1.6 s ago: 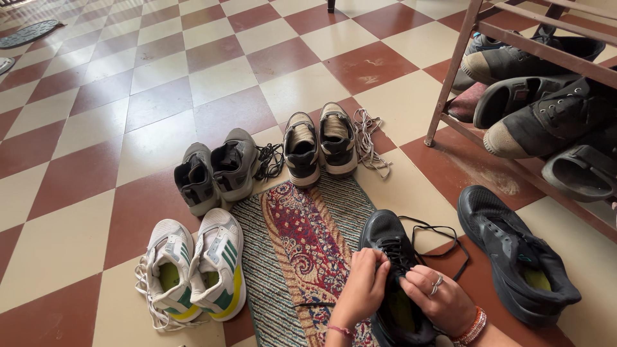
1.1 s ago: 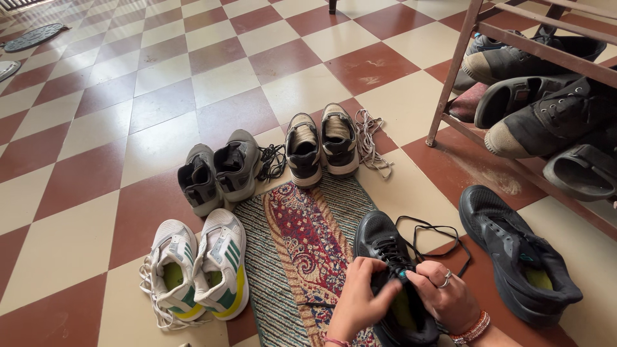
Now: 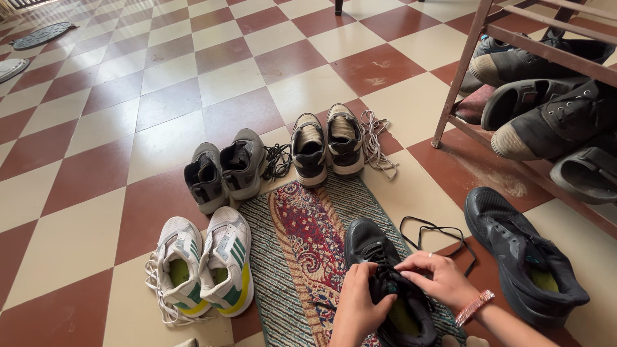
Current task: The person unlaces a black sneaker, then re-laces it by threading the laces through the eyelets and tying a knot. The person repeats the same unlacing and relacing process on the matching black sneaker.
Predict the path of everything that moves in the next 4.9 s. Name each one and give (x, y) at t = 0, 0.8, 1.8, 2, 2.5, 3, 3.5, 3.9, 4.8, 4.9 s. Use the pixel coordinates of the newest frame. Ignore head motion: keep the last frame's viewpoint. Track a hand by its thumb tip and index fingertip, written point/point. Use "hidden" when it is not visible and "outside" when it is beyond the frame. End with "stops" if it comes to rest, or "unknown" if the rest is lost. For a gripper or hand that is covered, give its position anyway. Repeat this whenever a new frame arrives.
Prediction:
black sneaker: (386, 280) (384, 276) (384, 279) (385, 279) (375, 295) (408, 273) (411, 273) (411, 266) stops
black shoelace: (380, 262) (380, 262) (378, 265) (378, 264) (363, 286) (400, 255) (411, 252) (406, 234) (400, 232) (400, 233)
left hand: (393, 297)/(374, 267) (379, 301)/(366, 271) (393, 298)/(369, 275) (380, 312)/(366, 305) (388, 333)/(382, 329) (389, 289)/(380, 289) (375, 255)/(379, 265) (386, 178)/(398, 192) (386, 182)/(385, 174) (379, 184)/(380, 176)
right hand: (405, 275)/(398, 269) (414, 287)/(400, 258) (409, 285)/(411, 268) (410, 287)/(420, 277) (407, 292)/(410, 284) (424, 258)/(437, 267) (454, 214)/(459, 235) (446, 171)/(436, 188) (442, 263)/(438, 269) (443, 259)/(436, 259)

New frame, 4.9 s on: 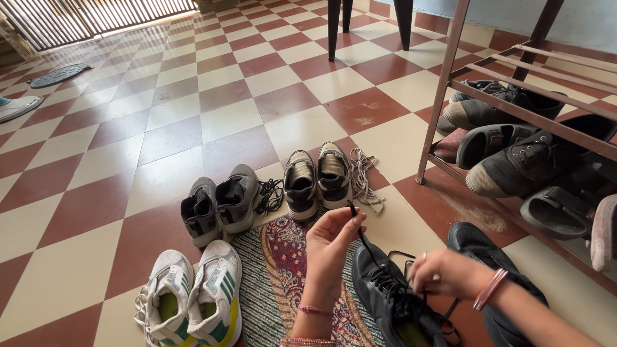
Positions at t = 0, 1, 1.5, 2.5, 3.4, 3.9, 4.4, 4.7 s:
black shoelace: (380, 265) (390, 237) (388, 242) (378, 258) (385, 245) (402, 266) (397, 273) (381, 274)
left hand: (357, 219)/(358, 212) (387, 193)/(384, 184) (373, 195)/(372, 193) (362, 231)/(369, 234) (400, 296)/(396, 290) (387, 304)/(374, 303) (389, 281)/(390, 284) (392, 281)/(390, 284)
right hand: (423, 291)/(416, 291) (385, 180)/(370, 175) (373, 196)/(359, 179) (380, 286)/(379, 289) (379, 235)/(379, 254) (424, 221)/(414, 224) (428, 237)/(448, 232) (410, 264)/(403, 207)

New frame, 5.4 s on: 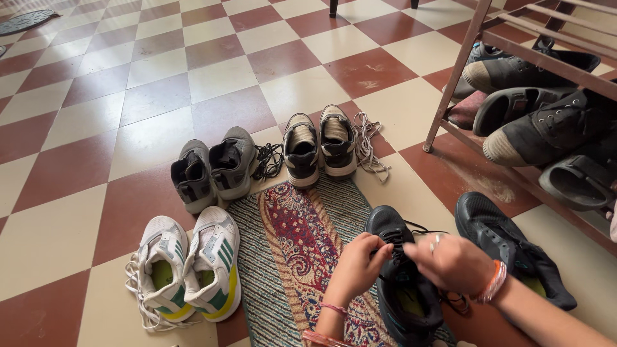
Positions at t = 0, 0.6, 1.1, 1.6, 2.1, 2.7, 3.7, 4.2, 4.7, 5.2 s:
black shoelace: (396, 246) (400, 243) (400, 246) (398, 247) (402, 251) (399, 255) (399, 253) (397, 250) (398, 255) (405, 259)
left hand: (391, 247)/(386, 255) (416, 267)/(403, 254) (406, 263)/(403, 261) (363, 250)/(350, 242) (381, 262)/(379, 258) (382, 272)/(379, 267) (392, 276)/(383, 272) (405, 270)/(394, 265) (400, 285)/(402, 266) (403, 271)/(393, 267)
right hand: (419, 264)/(408, 246) (413, 251)/(415, 257) (411, 247)/(415, 260) (413, 248)/(423, 260) (454, 238)/(472, 244) (428, 267)/(425, 259) (426, 275)/(427, 264) (420, 286)/(417, 266) (417, 292)/(412, 284) (431, 264)/(431, 269)

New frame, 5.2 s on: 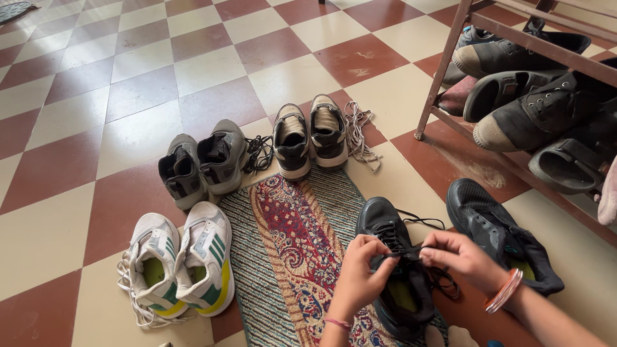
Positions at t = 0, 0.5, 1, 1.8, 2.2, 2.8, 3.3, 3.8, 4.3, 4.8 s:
black shoelace: (397, 249) (396, 238) (391, 245) (411, 241) (396, 243) (391, 240) (391, 241) (393, 237) (387, 243) (393, 243)
left hand: (394, 261)/(385, 257) (378, 240)/(384, 246) (369, 237)/(371, 219) (392, 265)/(390, 266) (405, 258)/(403, 254) (398, 253)/(394, 250) (382, 239)/(371, 247) (407, 258)/(398, 251) (306, 224)/(306, 237) (387, 260)/(387, 251)
right hand: (424, 253)/(423, 258) (417, 234)/(410, 239) (404, 265)/(395, 270) (430, 187)/(429, 207) (450, 204)/(467, 188) (409, 263)/(403, 249) (418, 263)/(400, 252) (407, 247)/(410, 255) (408, 241)/(413, 252) (413, 254)/(409, 253)

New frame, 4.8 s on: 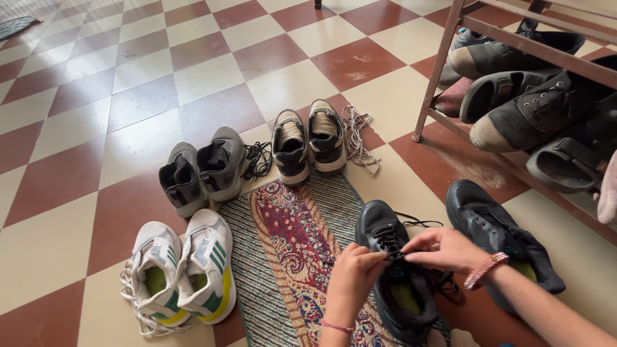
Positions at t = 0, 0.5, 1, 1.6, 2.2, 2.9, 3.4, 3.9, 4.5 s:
left hand: (384, 262)/(384, 253) (380, 259)/(369, 262) (402, 250)/(410, 244) (401, 250)/(401, 242) (397, 254)/(395, 248) (392, 252)/(400, 260) (390, 251)/(397, 248) (372, 263)/(373, 262) (384, 253)/(372, 273)
right hand: (410, 255)/(407, 255) (438, 248)/(440, 241) (413, 263)/(407, 258) (412, 258)/(397, 249) (411, 259)/(407, 254) (435, 228)/(438, 221) (408, 245)/(414, 255) (431, 243)/(428, 256) (426, 238)/(429, 251)

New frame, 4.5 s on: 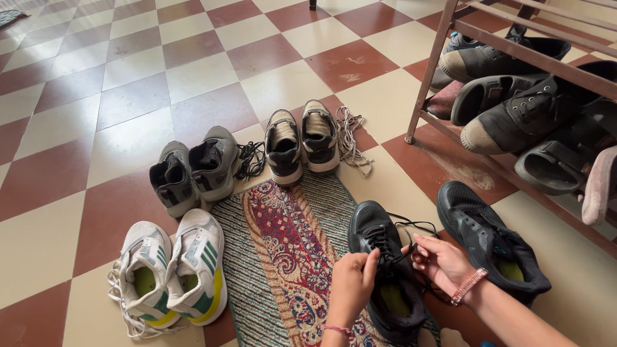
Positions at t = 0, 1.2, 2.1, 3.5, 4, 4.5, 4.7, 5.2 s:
black sneaker: (387, 270) (387, 270) (386, 269) (388, 265) (388, 264) (391, 262) (392, 259) (401, 206)
black shoelace: (386, 251) (385, 251) (381, 247) (390, 242) (390, 242) (390, 242) (390, 242) (401, 182)
left hand: (378, 252)/(365, 272) (316, 239)/(336, 240) (371, 256)/(372, 250) (387, 283)/(358, 252) (391, 271)/(386, 265) (400, 278)/(400, 272) (394, 276)/(381, 242) (396, 220)/(381, 202)
right hand: (419, 237)/(422, 250) (408, 253)/(410, 251) (391, 279)/(395, 247) (414, 273)/(415, 251) (414, 270)/(416, 252) (408, 275)/(408, 246) (414, 269)/(413, 245) (420, 210)/(428, 207)

